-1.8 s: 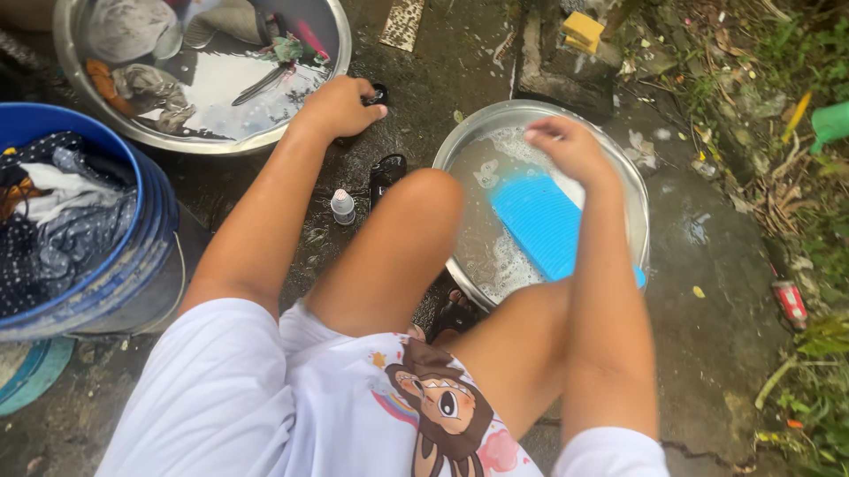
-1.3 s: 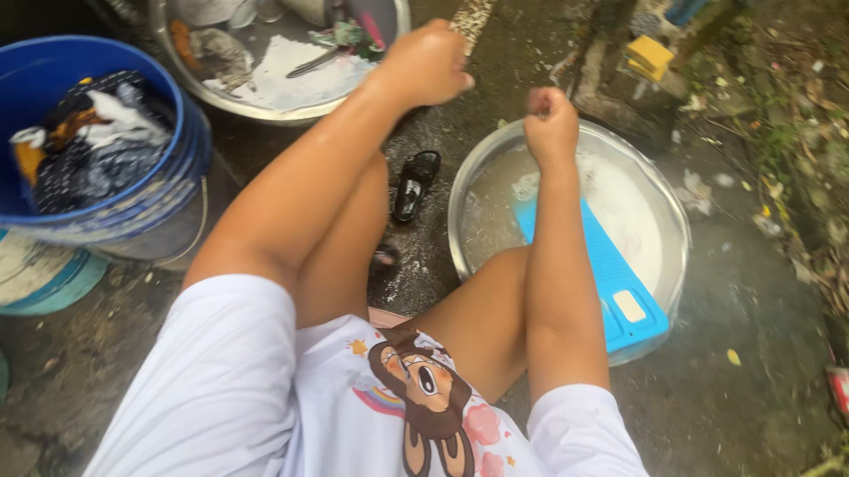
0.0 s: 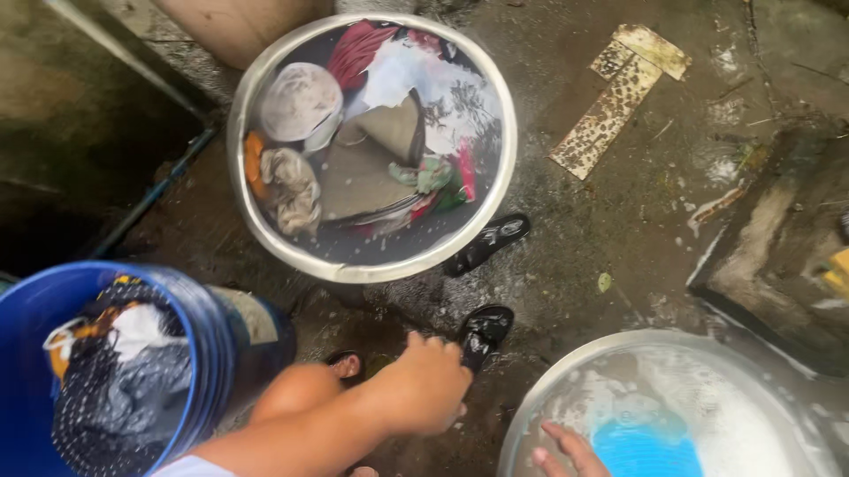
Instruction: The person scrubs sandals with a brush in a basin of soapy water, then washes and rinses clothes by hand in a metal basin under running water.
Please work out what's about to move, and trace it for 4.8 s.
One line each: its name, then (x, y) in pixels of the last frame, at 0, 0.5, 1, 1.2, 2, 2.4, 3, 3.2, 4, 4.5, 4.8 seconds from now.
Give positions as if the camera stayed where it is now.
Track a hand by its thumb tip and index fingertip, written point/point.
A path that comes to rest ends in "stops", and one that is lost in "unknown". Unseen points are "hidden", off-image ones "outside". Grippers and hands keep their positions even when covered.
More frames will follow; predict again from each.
left hand: (461, 414)/(451, 383) (476, 372)/(474, 339) (189, 410)/(198, 385) (98, 314)/(111, 288) outside outside outside outside (9, 256)/(46, 267) (319, 71)/(304, 76) (339, 94)/(302, 87)
right hand: (539, 454)/(540, 420) (493, 412)/(496, 404) (614, 475)/(622, 425) (548, 299)/(559, 254) outside outside outside outside (361, 4)/(368, 12) (336, 38)/(319, 25) (373, 123)/(362, 108)

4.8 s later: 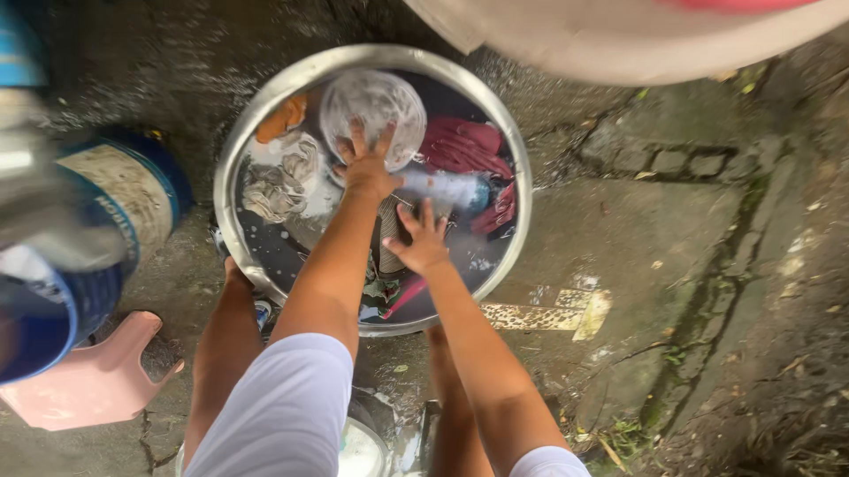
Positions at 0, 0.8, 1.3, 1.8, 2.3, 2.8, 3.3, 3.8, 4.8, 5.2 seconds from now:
round white cloth: (373, 117) (400, 263) (435, 241) (395, 231) (430, 339) (417, 282) outside hidden hidden hidden
grey cloth with dark end: hidden (345, 199) (345, 199) (345, 199) (345, 199) (345, 199) (350, 193) (353, 189) (337, 347) (305, 355)
left hand: (400, 182)/(390, 123) (393, 257)/(398, 248) (307, 227)/(306, 231) (389, 203)/(390, 200) (428, 309)/(460, 315) (443, 308)/(430, 290) (452, 212)/(434, 103) (349, 222)/(346, 213) outside (309, 277)/(308, 259)
right hand: (386, 242)/(402, 204) (440, 222)/(415, 201) (429, 216)/(439, 216) (395, 243)/(398, 227) (449, 311)/(444, 243) (427, 235)/(427, 244) outside (449, 251)/(445, 244) (355, 251)/(351, 220) (310, 431)/(300, 378)

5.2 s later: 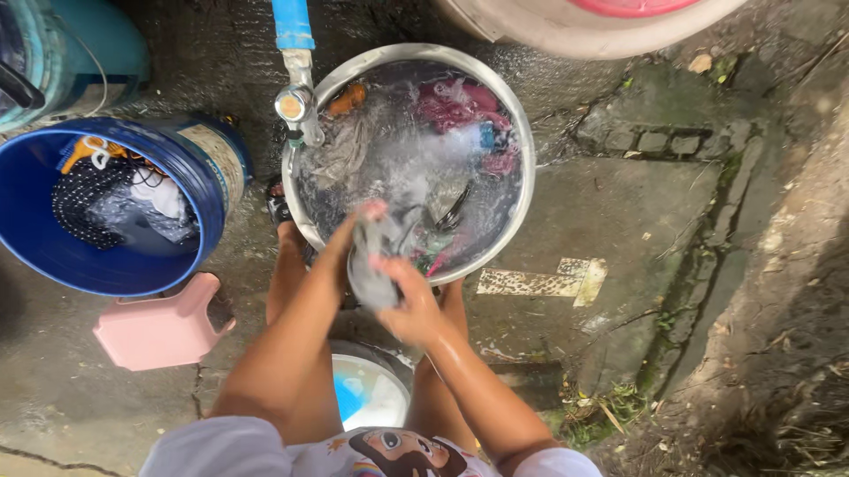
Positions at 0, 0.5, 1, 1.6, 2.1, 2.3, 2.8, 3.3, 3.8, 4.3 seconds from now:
grey cloth with dark end: (375, 261) (478, 267) (489, 241) (539, 152) (598, 46) outside stops
beige cloth: (341, 151) (341, 151) (341, 151) (341, 151) (341, 151) (341, 151) (356, 149) (374, 209) (359, 240) (448, 244)
left hand: (376, 209)/(370, 201) (451, 246)/(479, 251) (484, 211)/(472, 219) (510, 257)/(499, 255) (488, 50)/(476, 43) (411, 187)/(400, 183) (362, 180)/(349, 169) (377, 262)/(379, 259) (356, 211)/(362, 205) (420, 231)/(435, 229)
right hand: (384, 306)/(381, 263) (489, 254)/(482, 223) (503, 222)/(489, 213) (492, 184)/(478, 188) unknown

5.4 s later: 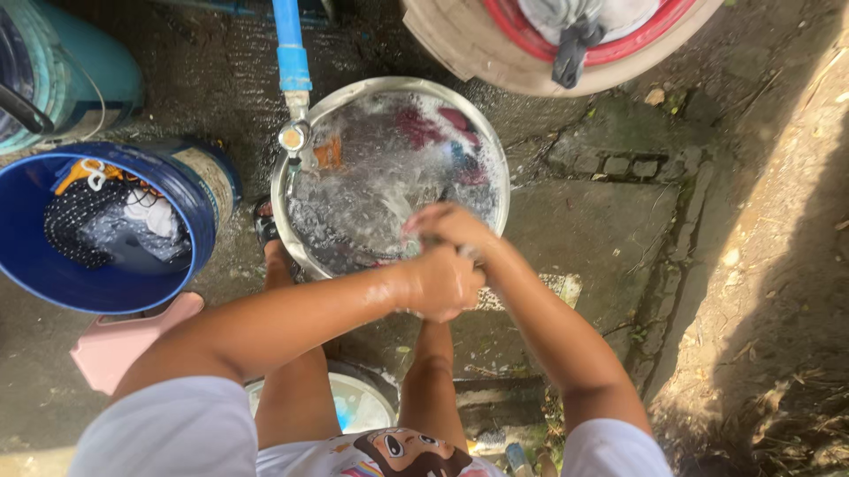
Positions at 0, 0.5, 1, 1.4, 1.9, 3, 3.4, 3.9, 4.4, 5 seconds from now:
small orange cloth: (326, 152) (326, 152) (326, 152) (331, 147) (368, 214) (424, 238) hidden hidden hidden hidden
right hand: (412, 237)/(409, 237) outside (479, 162)/(490, 148) (415, 231)/(419, 223) (373, 245)/(380, 214) (407, 241)/(404, 210) (430, 192)/(434, 178) (459, 259)/(457, 250) (459, 253)/(462, 250) (406, 250)/(412, 242)

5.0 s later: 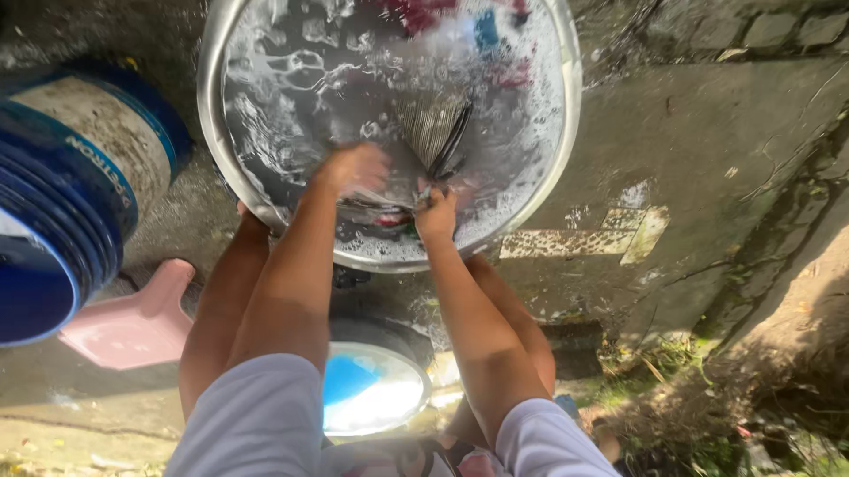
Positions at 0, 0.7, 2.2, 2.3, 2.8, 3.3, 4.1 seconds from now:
small light green cloth: (430, 199) (444, 284) hidden hidden hidden hidden hidden
maroon cloth: (424, 13) (424, 13) (424, 13) (424, 13) outside (329, 74) (270, 209)
left hand: (374, 146)/(378, 160) (428, 284)/(425, 267) (272, 279)/(269, 272) (296, 246)/(295, 234) (429, 41)/(453, 15) (357, 112)/(347, 108) (172, 242)/(177, 214)
right hand: (420, 202)/(427, 190) (465, 254)/(425, 236) unknown

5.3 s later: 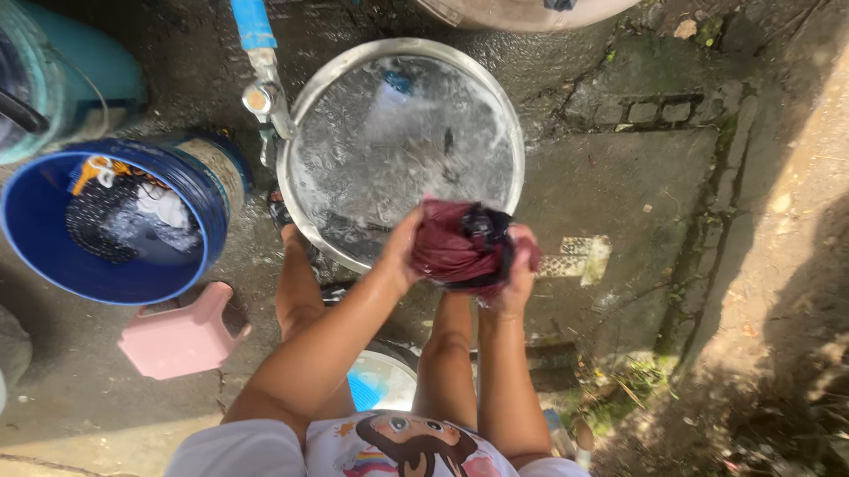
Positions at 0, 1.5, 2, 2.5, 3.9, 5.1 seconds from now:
grey ribbed mat with black edging: (435, 159) (435, 159) (435, 159) (435, 159) (430, 228) (510, 260)

